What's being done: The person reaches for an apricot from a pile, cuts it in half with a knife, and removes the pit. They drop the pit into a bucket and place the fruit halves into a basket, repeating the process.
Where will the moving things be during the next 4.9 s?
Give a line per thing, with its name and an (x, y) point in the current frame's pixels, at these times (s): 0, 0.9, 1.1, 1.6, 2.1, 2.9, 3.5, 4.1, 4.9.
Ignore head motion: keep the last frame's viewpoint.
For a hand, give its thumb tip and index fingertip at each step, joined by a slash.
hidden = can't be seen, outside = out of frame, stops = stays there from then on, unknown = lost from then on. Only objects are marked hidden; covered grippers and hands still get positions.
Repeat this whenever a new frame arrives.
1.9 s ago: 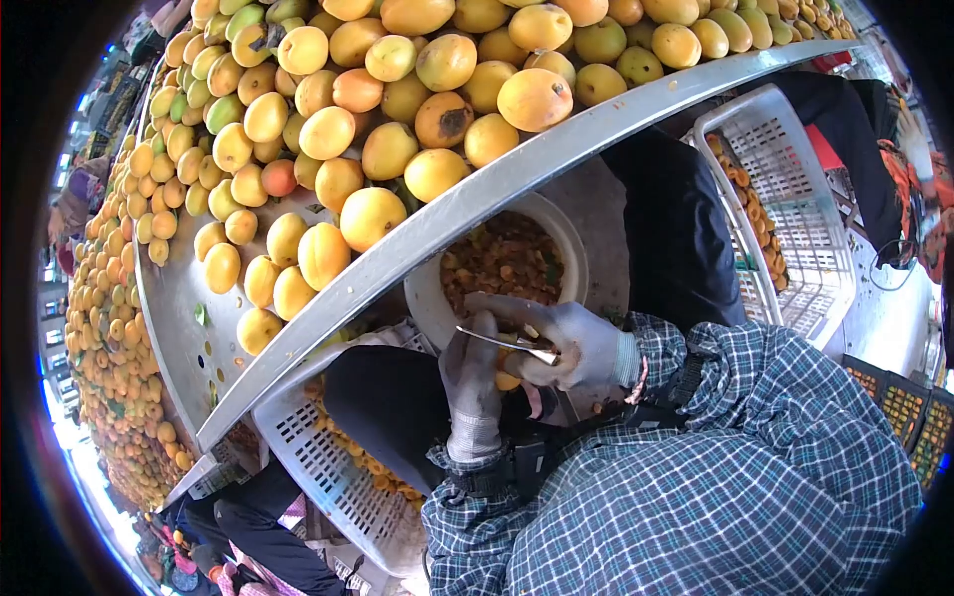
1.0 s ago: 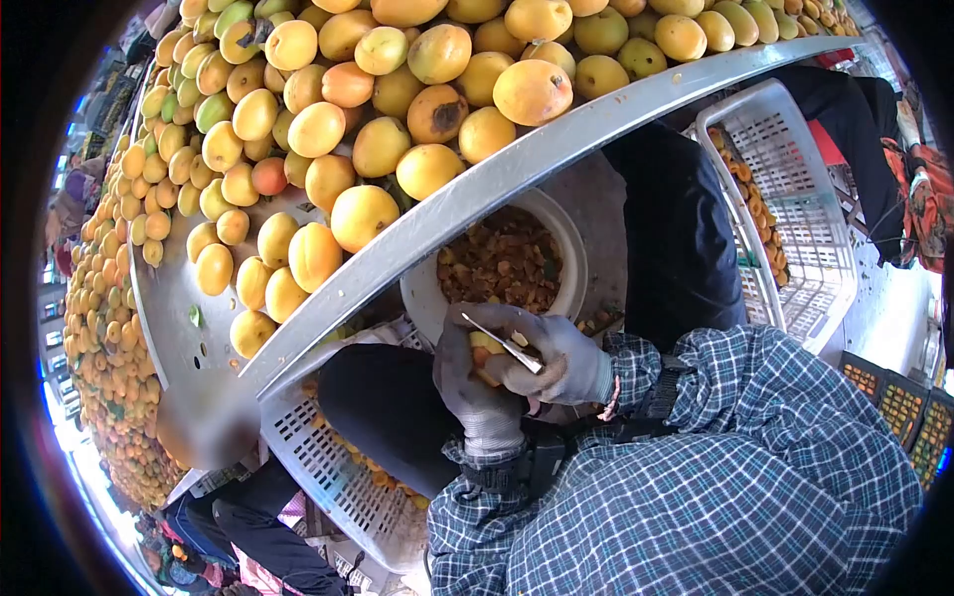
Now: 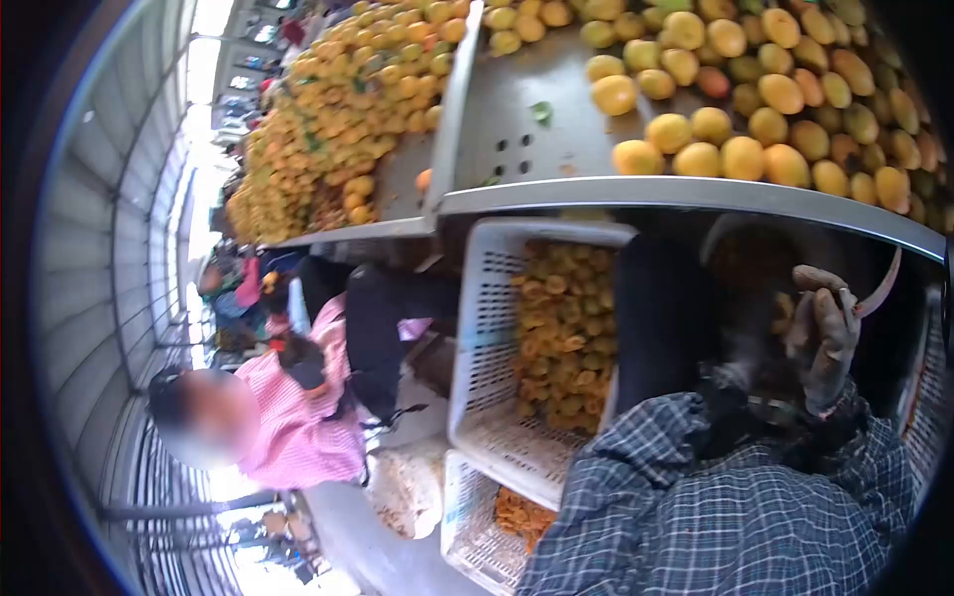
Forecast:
curved knife with red handle: (856, 310) (900, 293) (899, 301) (886, 311) (879, 309) (857, 295) (848, 289) (862, 283) (847, 299)
yellow apricot half: (783, 313) (803, 346) (796, 350) (810, 347) (807, 350) (801, 332) (792, 341) (807, 349) (772, 334)
left hand: (759, 287)/(754, 273) (809, 315)/(805, 304) (804, 334)/(800, 301) (825, 371)/(820, 339) (818, 371)/(813, 343) (812, 343)/(808, 317) (792, 335)/(797, 318) (817, 315)/(819, 335) (777, 307)/(772, 302)
right hand: (824, 294)/(804, 273) (886, 277)/(861, 270) (893, 279)/(867, 273) (883, 289)/(866, 278) (877, 287)/(860, 292) (859, 273)/(844, 280) (845, 271)/(836, 280) (850, 267)/(843, 282) (844, 277)/(833, 285)

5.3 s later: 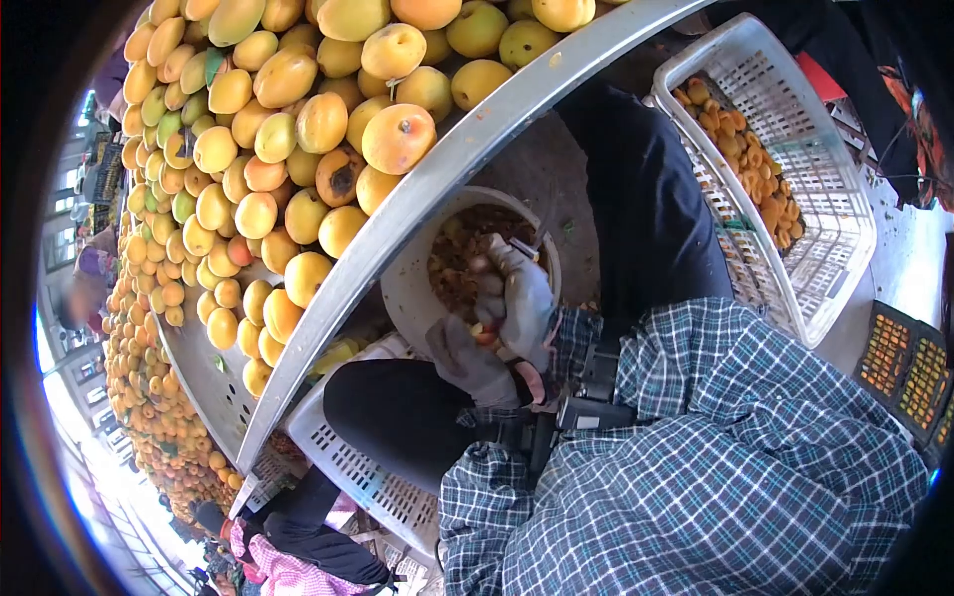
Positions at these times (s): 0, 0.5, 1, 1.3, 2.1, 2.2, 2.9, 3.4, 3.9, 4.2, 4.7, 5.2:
curved knife with red handle: (522, 249) (491, 269) (465, 294) (470, 319) (456, 334) (451, 336) (468, 341) (470, 376) (478, 365) (477, 372) (475, 368) (468, 365)
yellow apricot half: (483, 334) (459, 338) (391, 397) hidden hidden hidden hidden hidden hidden hidden hidden hidden
yellow apricot: (222, 328) (222, 328) (222, 328) (222, 328) (182, 348) (184, 396) (413, 384) (407, 384) (428, 373) (426, 377) (428, 372) (436, 365)
left hand: (470, 321)/(454, 318) (416, 323)/(438, 312) (357, 388)/(372, 365) (324, 474)/(307, 456) (203, 360)/(182, 340) (208, 410)/(177, 374) (449, 403)/(406, 345) (439, 401)/(393, 351) (456, 392)/(408, 339) (436, 392)/(425, 350) (443, 376)/(415, 339) (466, 368)/(420, 340)
right hand: (497, 233)/(485, 258) (441, 275)/(443, 278) (453, 318)/(463, 307) (465, 337)/(483, 322) (451, 353)/(461, 338) (445, 362)/(453, 345) (451, 393)/(453, 382) (478, 389)/(476, 373) (483, 382)/(480, 361) (484, 384)/(478, 366) (481, 376)/(472, 356) (477, 380)/(470, 353)

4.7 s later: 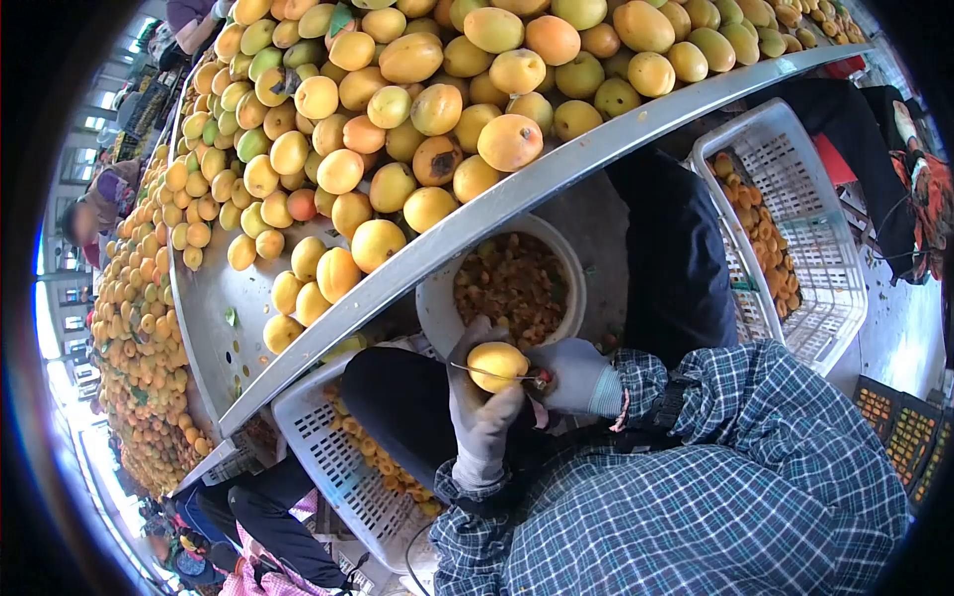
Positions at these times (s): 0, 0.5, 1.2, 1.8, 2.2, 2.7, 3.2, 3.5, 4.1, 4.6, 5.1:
yellow apricot: (496, 367) (506, 361) (505, 344) (513, 350) (506, 343) (493, 348) (491, 352) (495, 349) (497, 352) (496, 353) (490, 349)
left hand: (511, 373)/(482, 334) (534, 368)/(489, 336) (523, 352)/(491, 325) (527, 356)/(493, 330) (523, 353)/(485, 328) (505, 354)/(472, 330) (511, 361)/(471, 334) (501, 353)/(483, 329) (512, 363)/(496, 341) (509, 361)/(483, 337) (501, 352)/(471, 330)
right hand: (529, 385)/(519, 366) (523, 388)/(517, 363) (527, 371)/(522, 352) (528, 374)/(513, 345) (524, 373)/(517, 358) (520, 376)/(514, 368) (526, 388)/(519, 372) (521, 388)/(514, 380) (521, 377)/(515, 363) (525, 384)/(518, 370) (518, 397)/(519, 399)

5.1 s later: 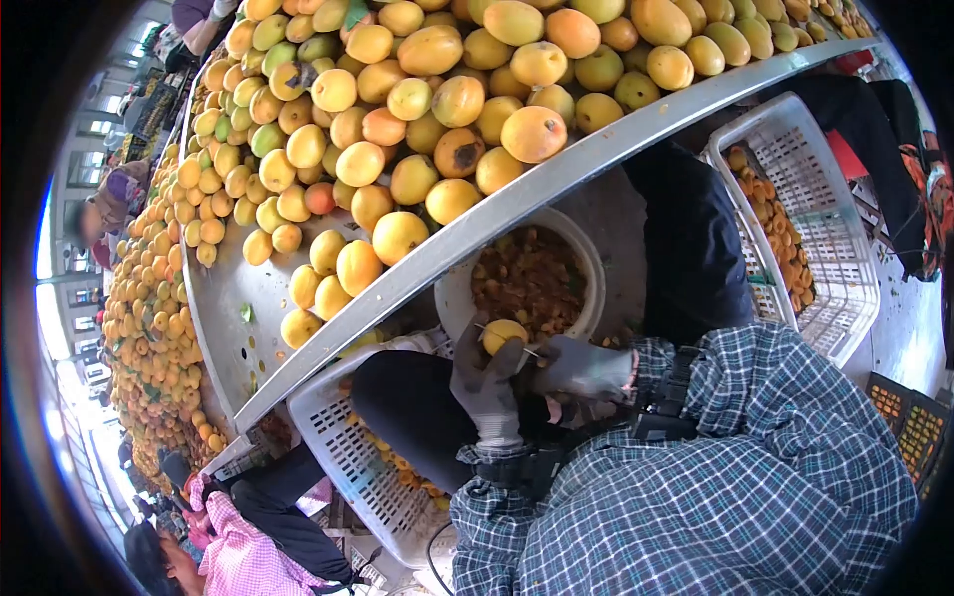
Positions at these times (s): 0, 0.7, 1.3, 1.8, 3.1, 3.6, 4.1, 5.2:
curved knife with red handle: (531, 353) (529, 387) (543, 365) (466, 367) (491, 367) (547, 311) outside (586, 253)
yellow apricot: (504, 338) (510, 352) (539, 331) hidden (464, 405) (493, 376) (514, 350) (526, 385)
orange pitless apricot half: hidden hidden hidden hidden (466, 420) (512, 346) outside hidden
left hand: (515, 341)/(485, 320) (495, 330)/(518, 317) (528, 324)/(555, 321) (492, 325)/(495, 310) (443, 389)/(457, 362) (486, 368)/(492, 347) (484, 350)/(489, 328) (504, 355)/(516, 336)
right hand: (532, 387)/(533, 389) (511, 390)/(508, 359) (543, 338)/(509, 311) (457, 377)/(441, 345) (480, 416)/(444, 391) (518, 333)/(519, 340) outside (529, 278)/(524, 314)

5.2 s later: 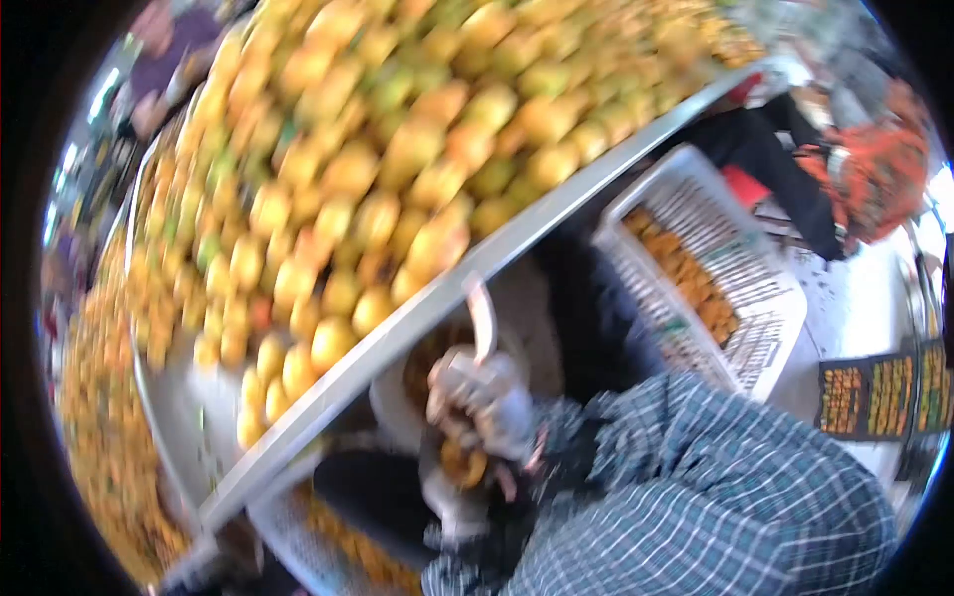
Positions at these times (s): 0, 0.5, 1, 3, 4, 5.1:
curved knife with red handle: (483, 346) hidden hidden (498, 456) (556, 365) (537, 329)
yellow apricot: (462, 463) hidden hidden hidden (464, 441) (491, 435)

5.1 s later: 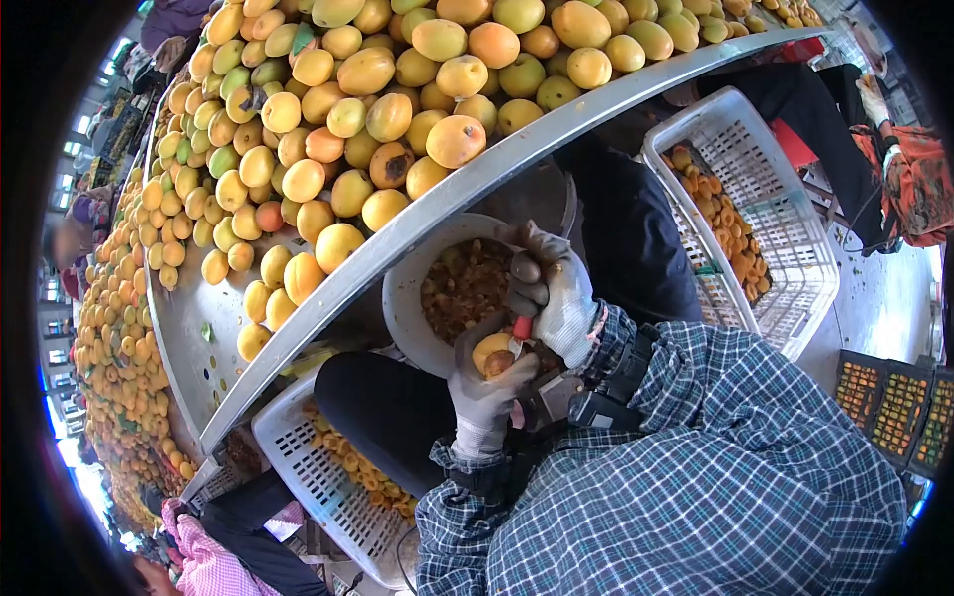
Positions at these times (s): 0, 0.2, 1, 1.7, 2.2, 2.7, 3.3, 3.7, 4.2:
curved knife with red handle: (558, 241) (554, 248) (558, 241) (525, 263) (517, 271) (520, 268) (513, 268) stops
yellow apricot: (495, 356) (497, 348) (478, 347) (349, 425) outside hidden hidden hidden hidden
left hand: (535, 359)/(496, 321) (533, 350)/(489, 315) (473, 338)/(478, 331) (312, 435)/(389, 404) outside/(414, 590) (248, 477)/(228, 476) (271, 239)/(252, 219) (246, 200)/(228, 173) (221, 154)/(207, 163)
right hand: (532, 227)/(515, 237) (528, 239)/(507, 246) (527, 242)/(521, 240) (489, 280)/(484, 275) (486, 282)/(474, 280) (491, 284)/(484, 276) (485, 287)/(480, 283) (489, 285)/(482, 283) (483, 291)/(480, 290)

